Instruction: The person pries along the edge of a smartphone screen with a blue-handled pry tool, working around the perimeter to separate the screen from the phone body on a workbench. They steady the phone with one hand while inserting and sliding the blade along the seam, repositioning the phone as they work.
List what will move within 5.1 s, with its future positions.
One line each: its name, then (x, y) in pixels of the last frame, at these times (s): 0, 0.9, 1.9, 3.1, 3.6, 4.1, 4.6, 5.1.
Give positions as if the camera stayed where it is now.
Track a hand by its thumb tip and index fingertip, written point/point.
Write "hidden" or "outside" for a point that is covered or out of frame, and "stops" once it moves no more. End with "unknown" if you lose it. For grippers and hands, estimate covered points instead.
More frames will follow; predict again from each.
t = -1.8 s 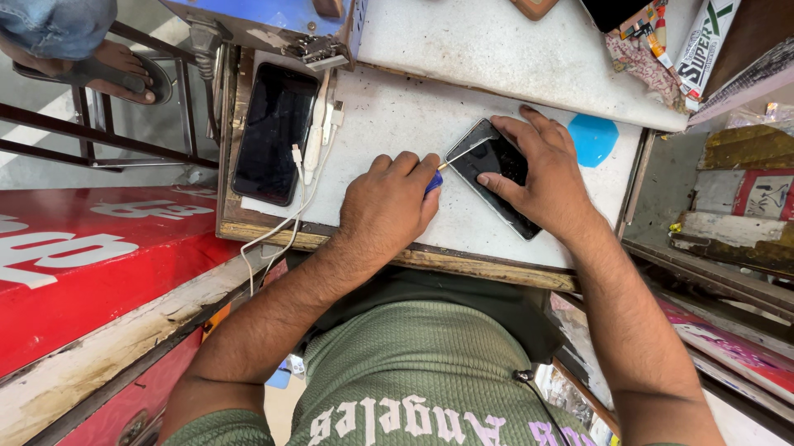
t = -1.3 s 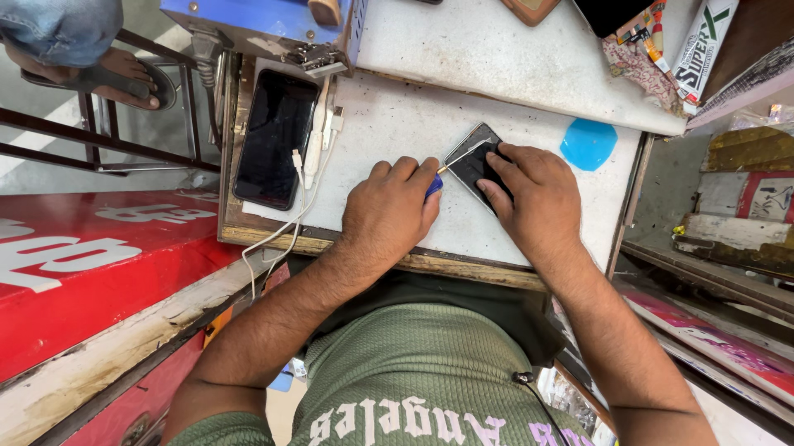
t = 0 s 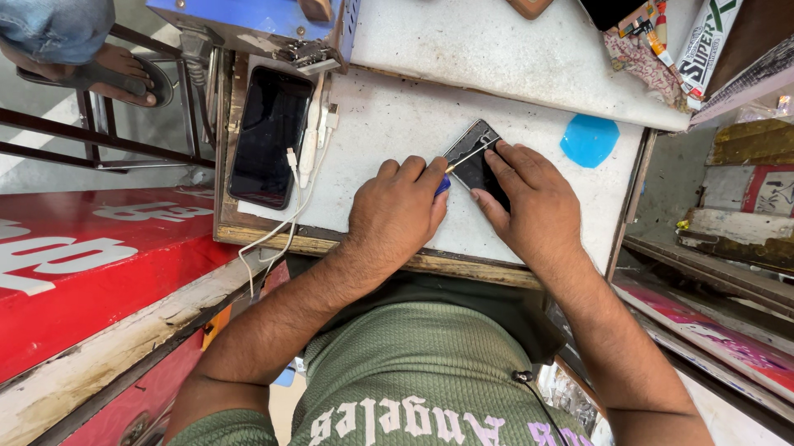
blue-handled pry tool: (443, 182) (442, 177) (442, 178) (442, 177) (446, 180) (440, 184) (428, 297) (393, 230)
smartphone with cracked screen and silver frame: (491, 177) (490, 175) (490, 176) (492, 175) (493, 174) (507, 175) stops
left hand: (443, 200)/(437, 162) (443, 195)/(435, 157) (444, 194)/(434, 157) (443, 194)/(433, 156) (448, 197)/(441, 159) (448, 202)/(439, 162) (425, 319)/(433, 293) (392, 247)/(399, 211)
right hand: (475, 196)/(491, 154) (474, 195)/(492, 152) (474, 196)/(492, 152) (475, 195)/(491, 151) (477, 194)/(493, 150) (501, 180)/(510, 146) (498, 302)/(516, 286) (675, 193)/(691, 159)

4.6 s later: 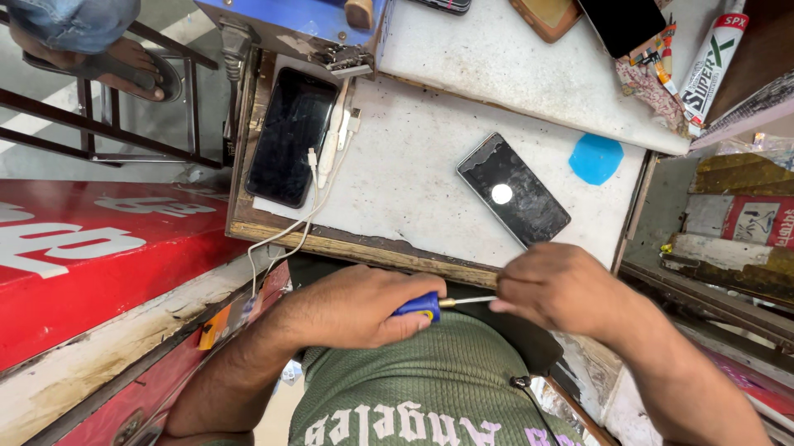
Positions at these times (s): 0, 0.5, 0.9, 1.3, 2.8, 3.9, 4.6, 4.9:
blue-handled pry tool: (429, 305) (399, 236) (385, 218) (467, 222) (455, 208) (439, 213) (448, 237) (457, 247)
smartphone with cracked screen and silver frame: (514, 191) (514, 191) (514, 191) (504, 191) stops
left hand: (426, 326)/(434, 301) (397, 253)/(405, 218) (392, 236)/(394, 198) (467, 241)/(463, 203) (456, 230)/(444, 193) (441, 236)/(431, 201) (445, 262)/(445, 222) (451, 265)/(450, 225)
right hand: (497, 313)/(514, 298) (666, 217)/(681, 186) (547, 219)/(576, 167) (506, 245)/(546, 199) (499, 245)/(539, 202) (503, 250)/(544, 203) (505, 254)/(553, 203) (503, 254)/(551, 204)

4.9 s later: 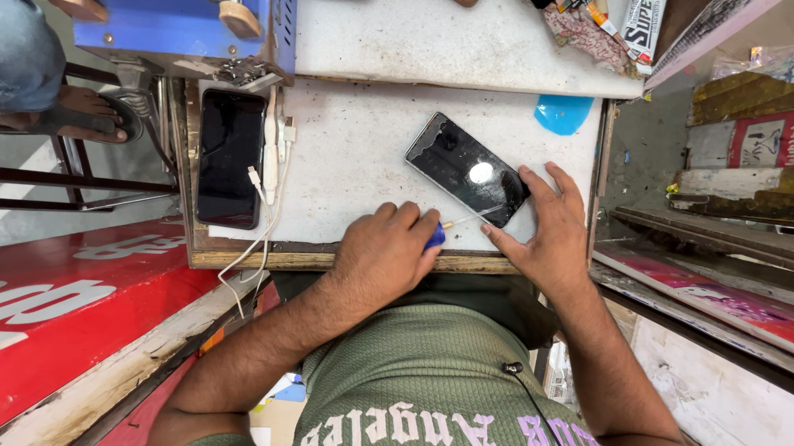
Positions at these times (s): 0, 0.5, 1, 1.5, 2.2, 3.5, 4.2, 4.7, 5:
blue-handled pry tool: (437, 233) (436, 226) (426, 222) (434, 222) (432, 224) (456, 235) (464, 232) (473, 230) (475, 231)
left hand: (433, 252)/(426, 211) (436, 250)/(428, 210) (425, 247)/(418, 206) (434, 243)/(425, 203) (431, 242)/(421, 202) (454, 255)/(447, 216) (463, 254)/(455, 212) (469, 255)/(458, 214) (474, 250)/(460, 215)

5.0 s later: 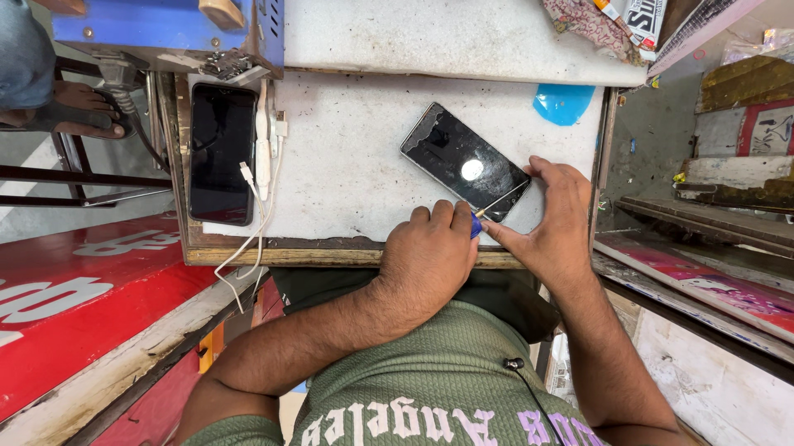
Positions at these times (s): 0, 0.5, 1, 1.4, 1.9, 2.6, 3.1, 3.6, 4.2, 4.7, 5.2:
blue-handled pry tool: (475, 223) (473, 218) (476, 219) (470, 215) (463, 215) (387, 220) (431, 225) (431, 213) (429, 212) (431, 209) (434, 204)
left hand: (474, 243)/(459, 208) (473, 238)/(453, 203) (477, 237)/(458, 202) (469, 237)/(451, 202) (467, 241)/(450, 205) (393, 237)/(379, 197) (432, 244)/(424, 203) (434, 235)/(421, 194) (432, 235)/(418, 197) (435, 234)/(421, 196) (438, 229)/(426, 191)
right hand: (485, 226)/(532, 160) (483, 227)/(535, 160) (484, 226)/(537, 158) (483, 228)/(538, 157) (486, 228)/(531, 162) (456, 276)/(443, 233) (491, 221)/(518, 154) (478, 228)/(510, 152) stops

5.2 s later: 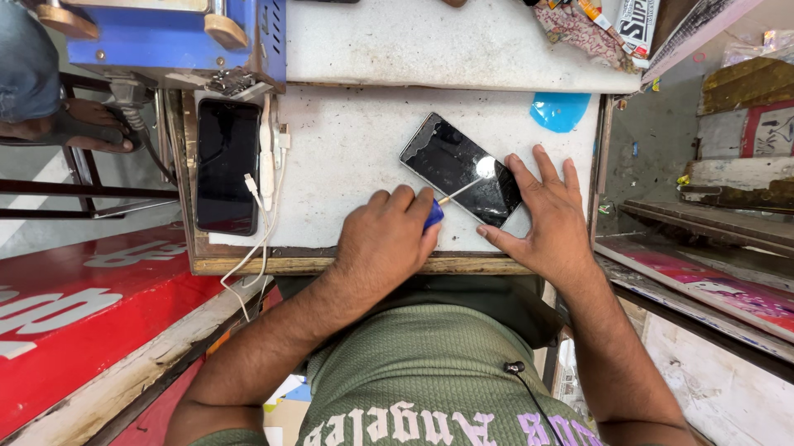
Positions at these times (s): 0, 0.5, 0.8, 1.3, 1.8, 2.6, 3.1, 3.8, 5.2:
blue-handled pry tool: (435, 211) (438, 217) (441, 219) (436, 207) (437, 205) (387, 207) (422, 222) (436, 221) (449, 213)
left hand: (440, 236)/(427, 198) (439, 237)/(427, 199) (440, 236)/(429, 198) (438, 231)/(424, 193) (438, 226)/(424, 192) (395, 223)/(377, 187) (427, 239)/(413, 201) (437, 241)/(427, 202) (450, 230)/(436, 194)
right hand: (479, 233)/(512, 158) (481, 233)/(513, 158) (481, 232)/(514, 157) (481, 231)/(512, 156) (481, 233)/(512, 157) (477, 231)/(475, 164) (517, 212)/(523, 168) (557, 194)/(557, 176) (524, 199)/(527, 165)

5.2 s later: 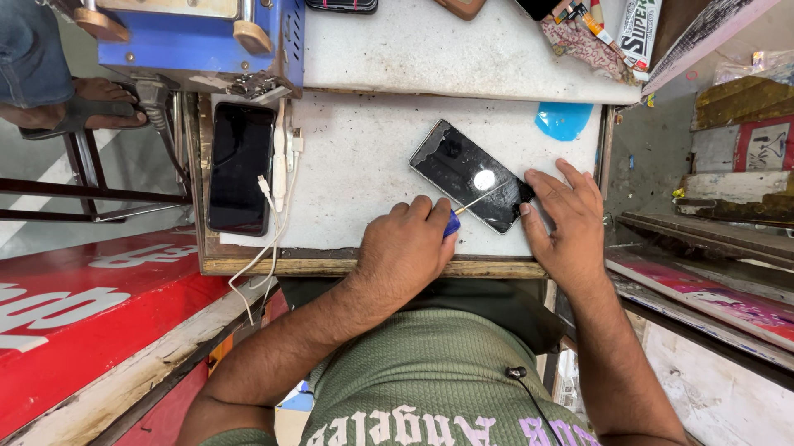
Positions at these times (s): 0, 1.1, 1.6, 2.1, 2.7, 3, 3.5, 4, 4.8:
blue-handled pry tool: (452, 221) (381, 205) (395, 204) (394, 198) (409, 220) (433, 244) (443, 238) (443, 233) (370, 232)
smartphone with cracked screen and silver frame: (473, 176) (488, 152) (492, 157) (473, 188) (474, 191) (473, 188) (471, 188) (473, 186) (481, 167)
left hand: (453, 238)/(439, 202) (390, 220)/(374, 185) (403, 219)/(391, 184) (402, 212)/(391, 181) (416, 237)/(407, 198) (431, 266)/(429, 226) (440, 260)/(439, 219) (442, 250)/(434, 213) (373, 250)/(370, 211)
right hand: (525, 208)/(528, 175) (469, 227)/(462, 172) (487, 193)/(490, 145) (475, 252)/(477, 184) (507, 251)/(517, 194) (503, 244)/(518, 190) (503, 244)/(528, 182) (502, 240)/(528, 179) (450, 226)/(443, 163)

